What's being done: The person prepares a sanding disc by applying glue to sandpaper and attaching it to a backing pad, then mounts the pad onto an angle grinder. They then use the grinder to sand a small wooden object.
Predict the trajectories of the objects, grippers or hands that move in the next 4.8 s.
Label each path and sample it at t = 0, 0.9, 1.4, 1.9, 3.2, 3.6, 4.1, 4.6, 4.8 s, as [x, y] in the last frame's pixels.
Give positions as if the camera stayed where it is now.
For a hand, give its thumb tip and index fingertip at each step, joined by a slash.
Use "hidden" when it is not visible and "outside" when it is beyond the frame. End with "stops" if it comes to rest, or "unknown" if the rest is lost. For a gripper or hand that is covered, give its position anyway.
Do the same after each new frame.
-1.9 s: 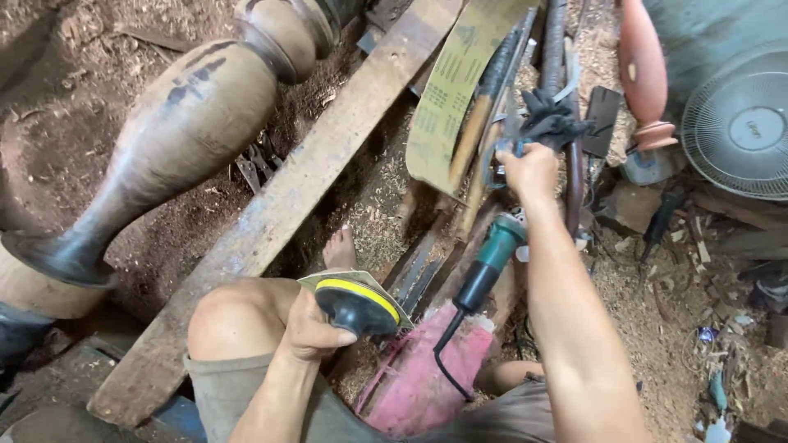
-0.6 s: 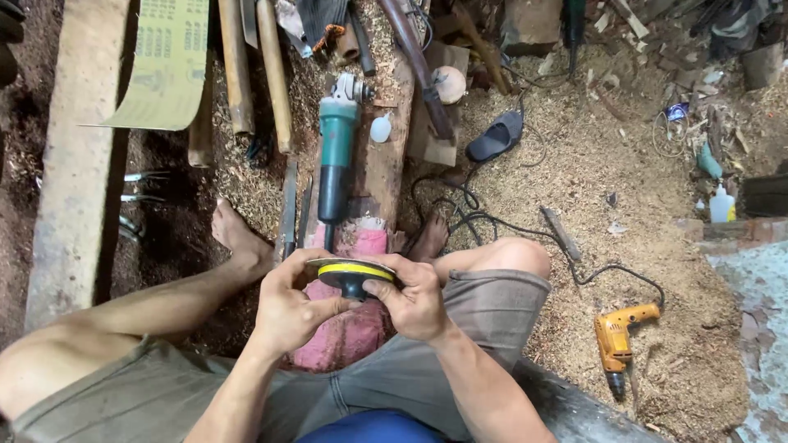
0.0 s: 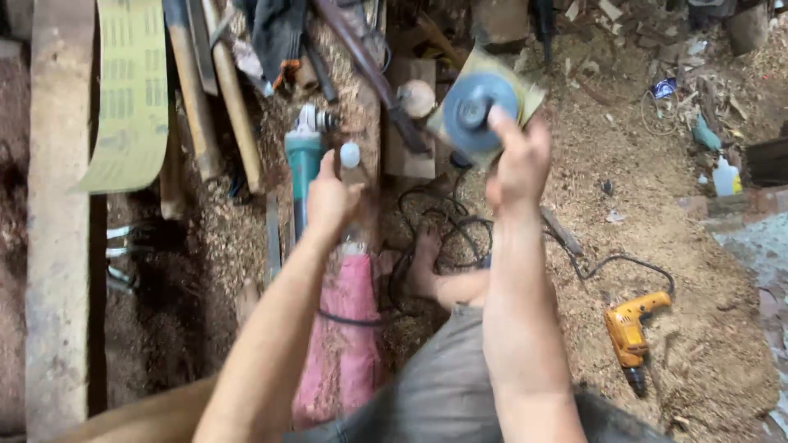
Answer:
black and yellow backing pad with square sandpaper: [480, 108] [341, 173] [315, 187] [315, 189] [485, 211] [498, 242] [573, 325] [466, 352] [437, 344]
small translucent glue bottle: [350, 155] [243, 201] [253, 206] [260, 211] [343, 196] [344, 191] [345, 186] stops
left hand: [361, 181]/[331, 145] [261, 217]/[240, 166] [264, 217]/[247, 170] [268, 216]/[251, 170] [349, 204]/[346, 167] [437, 274]/[432, 263] [499, 345]/[506, 315] [399, 361]/[406, 339] [365, 364]/[371, 342]
right hand: [495, 115]/[499, 98] [344, 180]/[341, 157] [318, 195]/[313, 173] [318, 197]/[314, 175] [510, 201]/[511, 185] [552, 244]/[551, 200] [644, 367]/[651, 318] [473, 363]/[478, 355] [447, 355]/[455, 346]

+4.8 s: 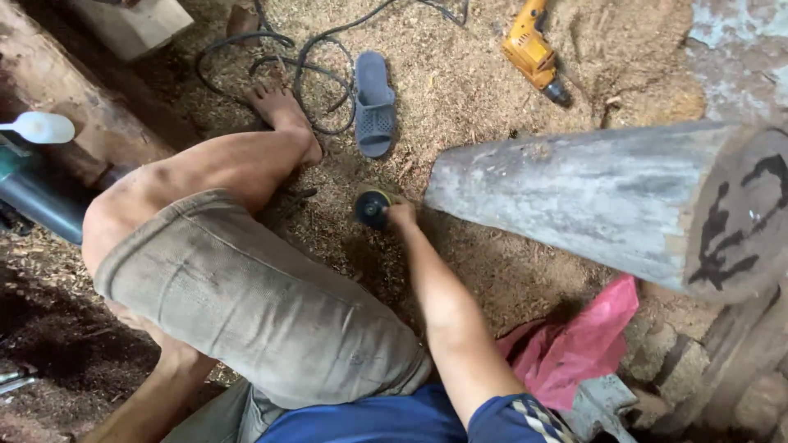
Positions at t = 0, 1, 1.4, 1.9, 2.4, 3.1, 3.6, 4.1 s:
left hand: [242, 300]/[236, 276] outside outside [93, 309]/[82, 289] outside outside outside outside
right hand: [386, 210]/[390, 197] [429, 181]/[426, 172] outside outside outside outside/[14, 223] outside/[19, 236] outside

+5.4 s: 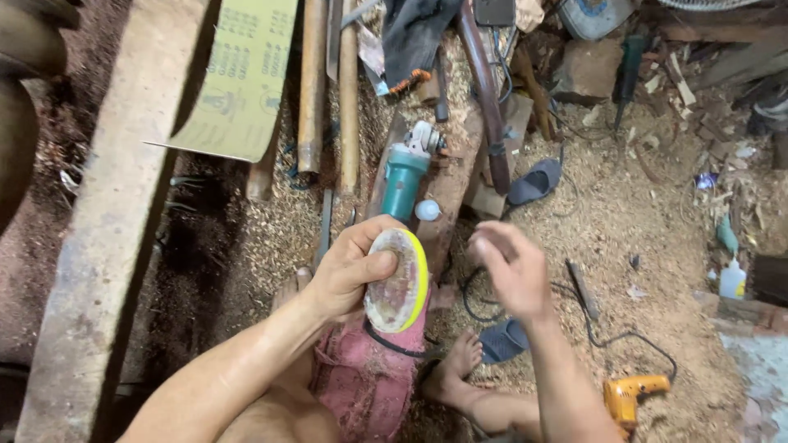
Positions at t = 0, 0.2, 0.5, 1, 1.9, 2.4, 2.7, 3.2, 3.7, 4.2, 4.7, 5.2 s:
black and yellow backing pad with worn face: [395, 281] [434, 300] [457, 298] [531, 296] [544, 327] [509, 307] [487, 296] [486, 280] [482, 275] [496, 279] outside outside
teal angle grinder: [403, 185] [403, 185] [403, 185] [404, 196] [427, 282] [427, 286] [422, 275] [411, 272] [406, 268] [417, 277] [645, 316] [722, 333]
left hand: [389, 260]/[406, 244] [438, 291]/[439, 273] [427, 266]/[448, 270] [418, 189]/[400, 125] [430, 302]/[448, 233] [425, 310]/[447, 239] [424, 295]/[434, 224] [413, 293]/[418, 225] [408, 286]/[411, 222] [428, 282]/[422, 224] [665, 310]/[745, 202] [637, 386]/[649, 327]
right hand: [480, 245]/[480, 225] [453, 319]/[458, 270] [461, 315]/[467, 282] [532, 318]/[547, 304] [544, 330]/[548, 321] [513, 301]/[511, 281] [485, 312]/[471, 298] [486, 289]/[484, 262] [504, 314]/[502, 276] [470, 329]/[501, 245] [629, 334]/[600, 275] [739, 328]/[751, 325]

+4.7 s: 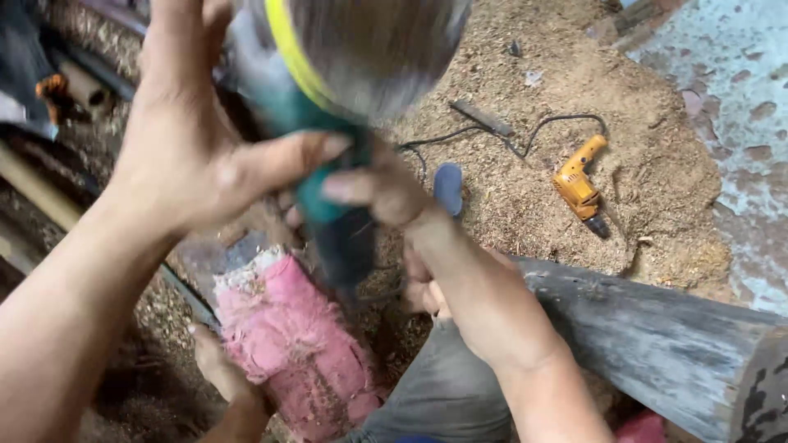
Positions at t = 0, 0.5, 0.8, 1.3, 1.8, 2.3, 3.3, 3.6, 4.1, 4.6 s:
black and yellow backing pad with worn face: [363, 49] outside [612, 35] [556, 39] [511, 43] [531, 32] [466, 49] [352, 127] [314, 150] [301, 159]
worn round sanding disc: hidden hidden hidden hidden hidden hidden [386, 101] [300, 131] [287, 162] [283, 161]
teal angle grinder: [323, 166] [524, 76] [577, 154] [548, 138] [522, 125] [546, 109] [469, 157] [383, 222] [356, 241] [350, 245]
left hand: [322, 149]/outside [499, 182]/[470, 125] [327, 129]/[326, 145] [335, 146]/[329, 150] [333, 142]/[330, 148] [336, 139]/[331, 142] [361, 105]/[365, 91] [281, 140]/[286, 121] [273, 172]/[281, 156] [271, 170]/[283, 155]
right hand: [347, 186]/[303, 149] [520, 65]/[543, 46] [595, 145]/[584, 135] unknown

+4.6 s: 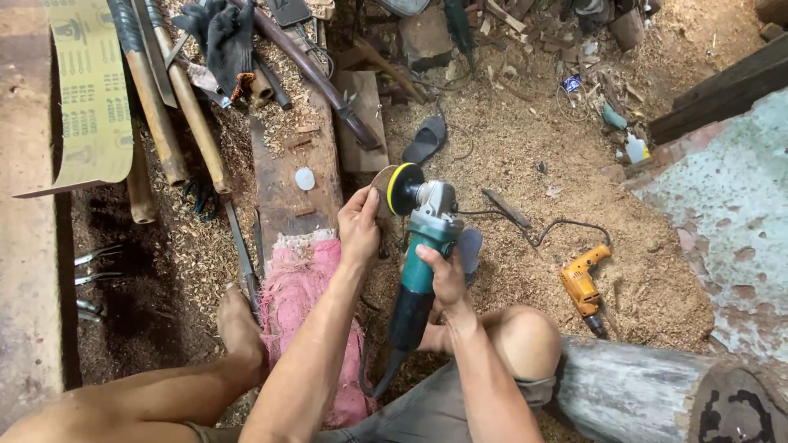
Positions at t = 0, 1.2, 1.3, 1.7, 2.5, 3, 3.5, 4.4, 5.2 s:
black and yellow backing pad with worn face: [405, 188] [447, 184] [451, 184] [457, 186] outside outside outside outside outside
worn round sanding disc: [384, 188] [438, 193] [443, 195] [449, 197] [649, 358] [702, 424] [687, 423] stops
teal angle grinder: [421, 268] [455, 267] [457, 267] [461, 269] outside outside outside outside outside
left hand: [375, 192]/[385, 185] [441, 217]/[445, 199] [444, 217]/[448, 201] [452, 220]/[458, 205] [653, 314]/[645, 313] [687, 392]/[708, 372] [681, 414]/[703, 401] [680, 407]/[705, 400] [677, 405]/[701, 396]
right hand: [420, 249]/[416, 239] [489, 235]/[457, 216] [491, 234]/[458, 215] [492, 235]/[463, 218] outside outside outside outside outside

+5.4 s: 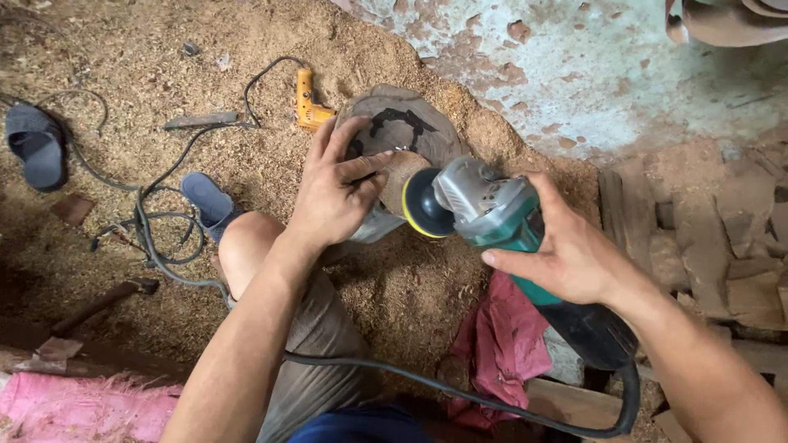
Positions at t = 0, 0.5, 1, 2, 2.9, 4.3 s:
black and yellow backing pad with worn face: [427, 203] [467, 190] [551, 204] [132, 213] [165, 210] [118, 263]
worn round sanding disc: [399, 180] [412, 185] [394, 181] [92, 297] outside [27, 329]
teal angle grinder: [532, 258] [553, 257] [531, 294] [248, 292] [243, 300] [225, 325]
left hand: [381, 184]/[391, 158] [384, 183]/[393, 159] [398, 190]/[393, 150] [133, 321]/[89, 289] outside [54, 334]/[35, 322]
right hand: [492, 261]/[515, 186] [516, 254]/[556, 176] [574, 280]/[526, 241] [246, 250]/[190, 223] [264, 254]/[189, 266] [222, 293]/[192, 312]

